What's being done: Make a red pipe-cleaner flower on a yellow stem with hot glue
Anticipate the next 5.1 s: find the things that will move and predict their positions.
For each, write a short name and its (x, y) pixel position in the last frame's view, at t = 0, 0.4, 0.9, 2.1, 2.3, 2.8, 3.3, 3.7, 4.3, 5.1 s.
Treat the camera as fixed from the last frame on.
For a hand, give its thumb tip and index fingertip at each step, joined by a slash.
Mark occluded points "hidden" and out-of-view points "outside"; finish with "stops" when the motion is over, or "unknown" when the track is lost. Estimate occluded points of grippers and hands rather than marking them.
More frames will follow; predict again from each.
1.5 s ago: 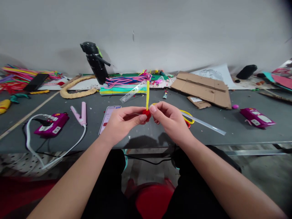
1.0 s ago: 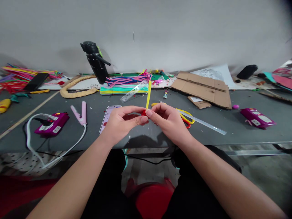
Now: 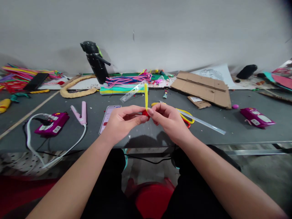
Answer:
red pipe-cleaner flower with yellow stem: (146, 106) (147, 106) (130, 94) (133, 98) (134, 99) (136, 99) (136, 100) stops
left hand: (150, 119)/(150, 111) (149, 118)/(150, 112) (134, 105)/(132, 98) (136, 106)/(135, 101) (138, 107)/(136, 102) (138, 108)/(137, 103) (139, 109)/(138, 103) (140, 109)/(139, 103) stops
right hand: (147, 111)/(151, 115) (147, 111)/(151, 117) (150, 108)/(151, 119) (170, 123)/(165, 164) (157, 135)/(155, 168) (145, 123)/(160, 147) (150, 128)/(165, 155) (141, 139)/(144, 148) (139, 132)/(142, 142) (152, 116)/(162, 152)

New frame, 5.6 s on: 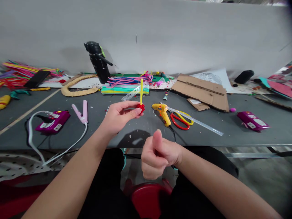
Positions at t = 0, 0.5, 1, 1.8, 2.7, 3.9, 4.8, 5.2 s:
red pipe-cleaner flower with yellow stem: (141, 101) (141, 100) (141, 101) (153, 107) (140, 120) (149, 129) (146, 130) (146, 129)
left hand: (143, 111)/(142, 104) (142, 111)/(142, 104) (142, 112)/(144, 104) (153, 115)/(155, 115) (142, 124)/(141, 122) (148, 138)/(145, 124) (146, 135)/(146, 126) (146, 135)/(145, 126)
right hand: (160, 124)/(165, 162) (143, 147)/(158, 165) (154, 115)/(159, 133) (155, 114)/(156, 122) (149, 125)/(156, 136) (152, 125)/(155, 130) (150, 127)/(151, 129) (151, 127)/(150, 129)

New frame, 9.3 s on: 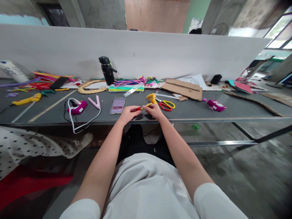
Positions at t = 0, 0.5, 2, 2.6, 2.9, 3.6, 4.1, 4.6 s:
red pipe-cleaner flower with yellow stem: (141, 108) (143, 108) (142, 108) (143, 107) (149, 95) (142, 100) (147, 99) (146, 107)
left hand: (142, 112)/(142, 107) (142, 111)/(141, 107) (143, 113)/(141, 108) (138, 103)/(139, 104) (137, 92)/(144, 93) (138, 94)/(142, 92) (147, 101)/(146, 92) (146, 103)/(149, 97)
right hand: (142, 106)/(144, 110) (142, 107)/(142, 108) (140, 108)/(141, 110) (147, 103)/(146, 107) (155, 92)/(153, 94) (147, 106)/(146, 101) (150, 107)/(150, 102) (155, 108)/(155, 104)

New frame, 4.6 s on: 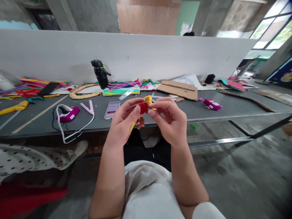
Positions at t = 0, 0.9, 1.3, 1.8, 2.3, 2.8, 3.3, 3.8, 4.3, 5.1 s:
red pipe-cleaner flower with yellow stem: (141, 112) (144, 112) (143, 110) (144, 110) (144, 111) (143, 114) (144, 117) stops
left hand: (141, 107)/(144, 100) (150, 117)/(150, 105) (147, 114)/(149, 105) (149, 114)/(148, 104) (150, 116)/(149, 106) (148, 117)/(148, 108) (149, 121)/(152, 110) stops
right hand: (150, 112)/(150, 108) (152, 111)/(153, 111) (156, 109)/(158, 108) (154, 111)/(154, 110) (151, 113)/(153, 113) (156, 111)/(155, 109) (154, 114)/(155, 111) (159, 111)/(156, 113) (155, 113)/(155, 112) (155, 111)/(154, 112)

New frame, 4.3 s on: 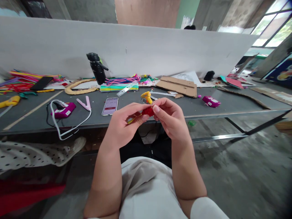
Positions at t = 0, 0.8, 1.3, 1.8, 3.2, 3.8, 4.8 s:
red pipe-cleaner flower with yellow stem: (145, 113) (144, 113) (145, 113) (145, 111) (103, 109) (102, 103) (96, 95)
left hand: (149, 117)/(152, 107) (148, 117)/(151, 107) (149, 117)/(153, 107) (150, 116)/(151, 106) (105, 109)/(104, 107) (101, 103)/(98, 101) (97, 91)/(98, 92)
right hand: (154, 108)/(155, 108) (154, 107)/(153, 107) (154, 105)/(153, 103) (156, 103)/(154, 103) (146, 107)/(145, 108) (143, 110)/(143, 112) (138, 115)/(138, 119)

